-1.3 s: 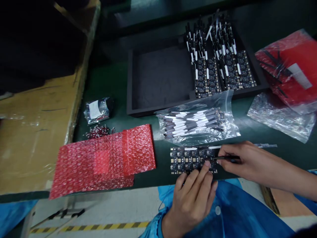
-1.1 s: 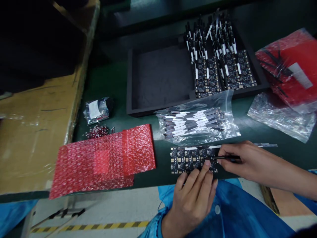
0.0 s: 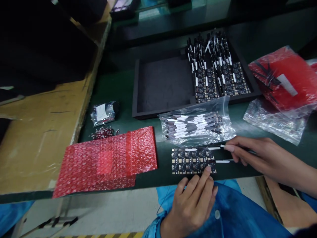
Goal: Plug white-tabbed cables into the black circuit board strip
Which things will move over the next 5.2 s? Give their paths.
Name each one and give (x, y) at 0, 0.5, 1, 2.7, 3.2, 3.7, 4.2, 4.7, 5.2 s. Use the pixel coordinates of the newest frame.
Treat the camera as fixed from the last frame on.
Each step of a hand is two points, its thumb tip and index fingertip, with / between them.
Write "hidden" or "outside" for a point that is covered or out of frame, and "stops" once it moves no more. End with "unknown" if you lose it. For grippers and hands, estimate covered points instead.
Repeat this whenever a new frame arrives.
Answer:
black cable with white tabs: (238, 149) (236, 155) (225, 160) (230, 163) stops
left hand: (215, 189)/(214, 180) (217, 184)/(213, 173) (201, 182)/(202, 170) (205, 179)/(203, 163) (206, 180)/(204, 164) (208, 177)/(205, 162) stops
right hand: (227, 149)/(227, 157) (227, 157)/(232, 167) (213, 163)/(220, 170) (221, 161)/(221, 163) (227, 158)/(219, 157) unknown

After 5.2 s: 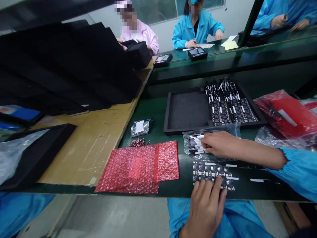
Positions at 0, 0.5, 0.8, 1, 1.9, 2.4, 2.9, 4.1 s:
bunch of white-tabbed black cables: hidden hidden (205, 141) (206, 141) (224, 155) (223, 166) (228, 175) (228, 177)
left hand: (226, 192)/(223, 176) (225, 193)/(223, 176) (225, 192)/(222, 176) (225, 192)/(223, 176) (220, 198)/(219, 182) (208, 186)/(211, 176) (211, 192)/(210, 184) (216, 196)/(214, 181)
right hand: (208, 148)/(207, 150) (207, 149)/(205, 152) (206, 146)/(206, 150) (206, 144)/(205, 147) (223, 162)/(222, 161) (219, 169)/(231, 177) (222, 183)/(234, 187) (225, 192)/(235, 189)

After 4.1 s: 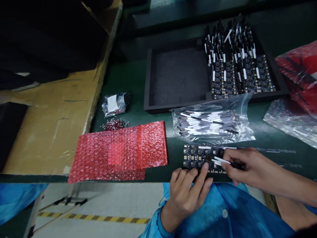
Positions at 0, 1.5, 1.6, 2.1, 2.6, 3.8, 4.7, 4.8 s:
bunch of white-tabbed black cables: (225, 162) (223, 159) (223, 159) (224, 160) (224, 160) (238, 140) (211, 161) (211, 159)
left hand: (209, 181)/(209, 167) (211, 179)/(209, 163) (212, 181)/(209, 165) (212, 184)/(212, 168) (212, 181)/(211, 164) (213, 180)/(208, 161) (199, 180)/(199, 167) (199, 179)/(199, 167)
right hand: (220, 178)/(232, 175) (217, 166)/(228, 171) (217, 166)/(228, 171) (218, 164)/(229, 172) (217, 169)/(230, 173) (238, 146)/(233, 150) (206, 177)/(221, 173) (204, 170)/(218, 172)

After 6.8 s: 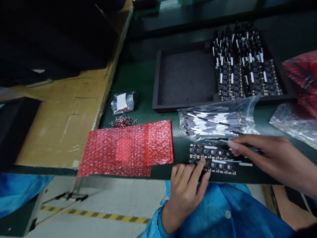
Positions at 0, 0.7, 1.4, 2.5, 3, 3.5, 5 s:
bunch of white-tabbed black cables: (232, 143) (214, 160) (206, 160) (206, 159) (206, 158) (242, 135) hidden
left hand: (207, 174)/(206, 159) (194, 173)/(197, 168) (199, 176)/(197, 164) (200, 173)/(197, 159) (203, 173)/(199, 159) (196, 170)/(195, 160) (200, 192)/(209, 191)
right hand: (232, 152)/(225, 149) (212, 181)/(217, 175) (205, 178)/(214, 174) (206, 161)/(212, 173) (206, 162)/(211, 171) (246, 142)/(237, 142) (228, 221)/(224, 205)

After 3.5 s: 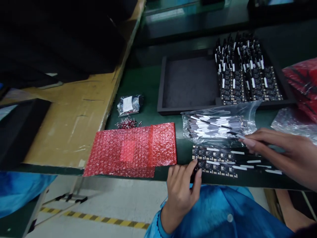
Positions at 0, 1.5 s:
left hand: (199, 171)/(198, 162) (203, 194)/(211, 193)
right hand: (247, 144)/(239, 144) (231, 224)/(226, 208)

